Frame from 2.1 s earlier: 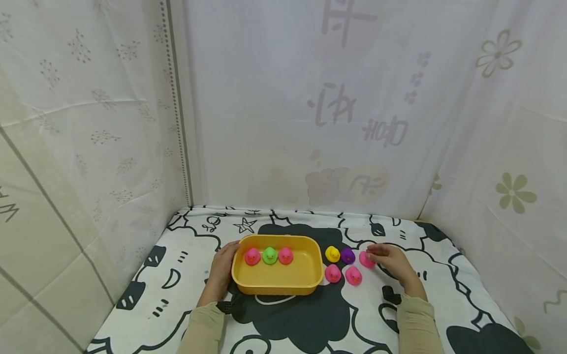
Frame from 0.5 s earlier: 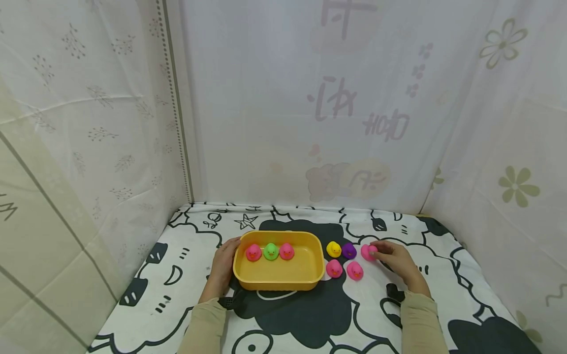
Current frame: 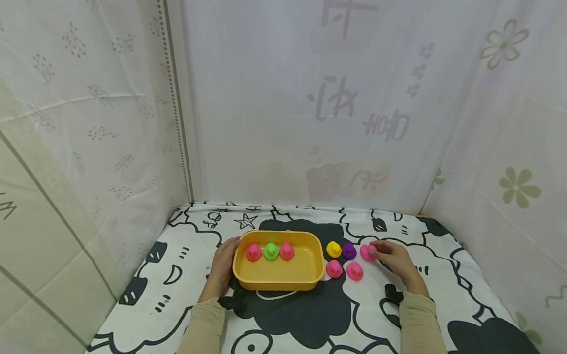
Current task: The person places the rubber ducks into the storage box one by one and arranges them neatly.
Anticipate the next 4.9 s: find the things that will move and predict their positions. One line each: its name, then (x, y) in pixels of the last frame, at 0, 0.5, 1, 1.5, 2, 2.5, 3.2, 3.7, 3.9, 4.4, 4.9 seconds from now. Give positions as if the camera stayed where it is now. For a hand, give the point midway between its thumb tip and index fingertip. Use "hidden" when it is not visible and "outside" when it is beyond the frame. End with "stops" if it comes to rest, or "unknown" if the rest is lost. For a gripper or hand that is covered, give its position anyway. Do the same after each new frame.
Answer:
pink rubber duck: (368, 253) (368, 252) (365, 246) (361, 241) (354, 239) (339, 235) (309, 243) (302, 249) stops
right hand: (364, 248) (365, 248) (361, 242) (356, 239) (349, 235) (334, 233) (301, 242) (293, 248) (292, 248) (292, 255) (293, 255)

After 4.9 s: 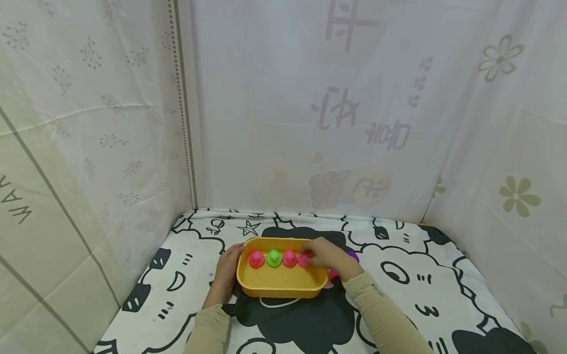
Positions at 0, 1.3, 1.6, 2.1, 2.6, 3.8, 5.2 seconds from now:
right hand: (296, 261) (295, 258) (296, 258) (300, 255) (312, 251) (330, 257) (327, 260)

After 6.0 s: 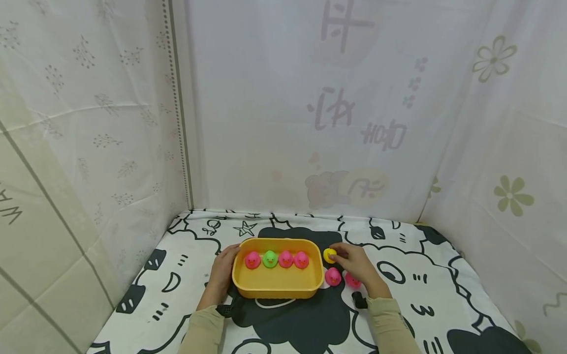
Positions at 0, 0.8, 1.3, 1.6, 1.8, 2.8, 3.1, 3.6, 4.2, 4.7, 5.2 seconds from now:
yellow rubber duck: (330, 256) (329, 250) (325, 247) (318, 244) (312, 243) (270, 259) (258, 271) (248, 277) stops
right hand: (323, 255) (323, 249) (320, 246) (312, 243) (305, 243) (260, 261) (248, 273) (239, 279) (241, 274) (254, 264) (272, 257)

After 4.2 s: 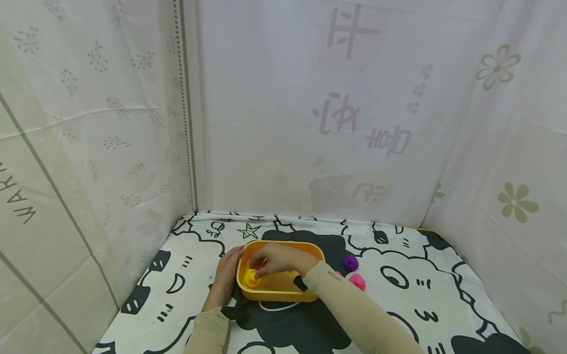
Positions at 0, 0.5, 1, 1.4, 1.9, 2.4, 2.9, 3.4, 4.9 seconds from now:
right hand: (245, 276) (258, 267) (276, 259) (290, 255) (315, 249) (340, 248) (344, 261) (343, 259) (341, 254)

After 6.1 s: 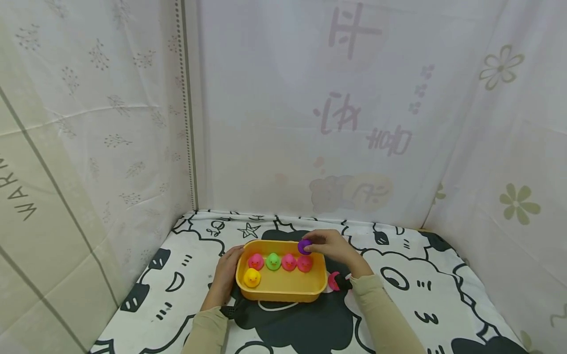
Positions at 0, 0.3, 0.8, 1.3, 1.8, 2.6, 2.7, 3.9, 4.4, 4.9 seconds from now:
purple rubber duck: (305, 247) (292, 253) (281, 258) (273, 268) (271, 282) stops
right hand: (297, 246) (283, 252) (272, 257) (263, 268) (261, 283) (263, 277) (264, 275) (294, 263) (322, 261) (327, 269)

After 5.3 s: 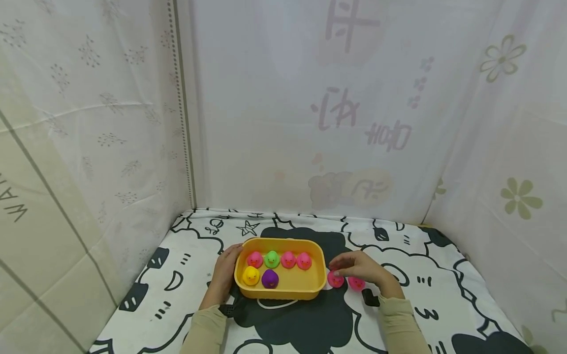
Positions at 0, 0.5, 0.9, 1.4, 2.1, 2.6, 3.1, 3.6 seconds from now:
pink rubber duck: (335, 278) (335, 278) (335, 278) (334, 276) (334, 271) (334, 268) (333, 261) (331, 253)
right hand: (326, 271) (327, 273) (328, 278) (327, 273) (328, 268) (328, 265) (326, 258) (323, 251)

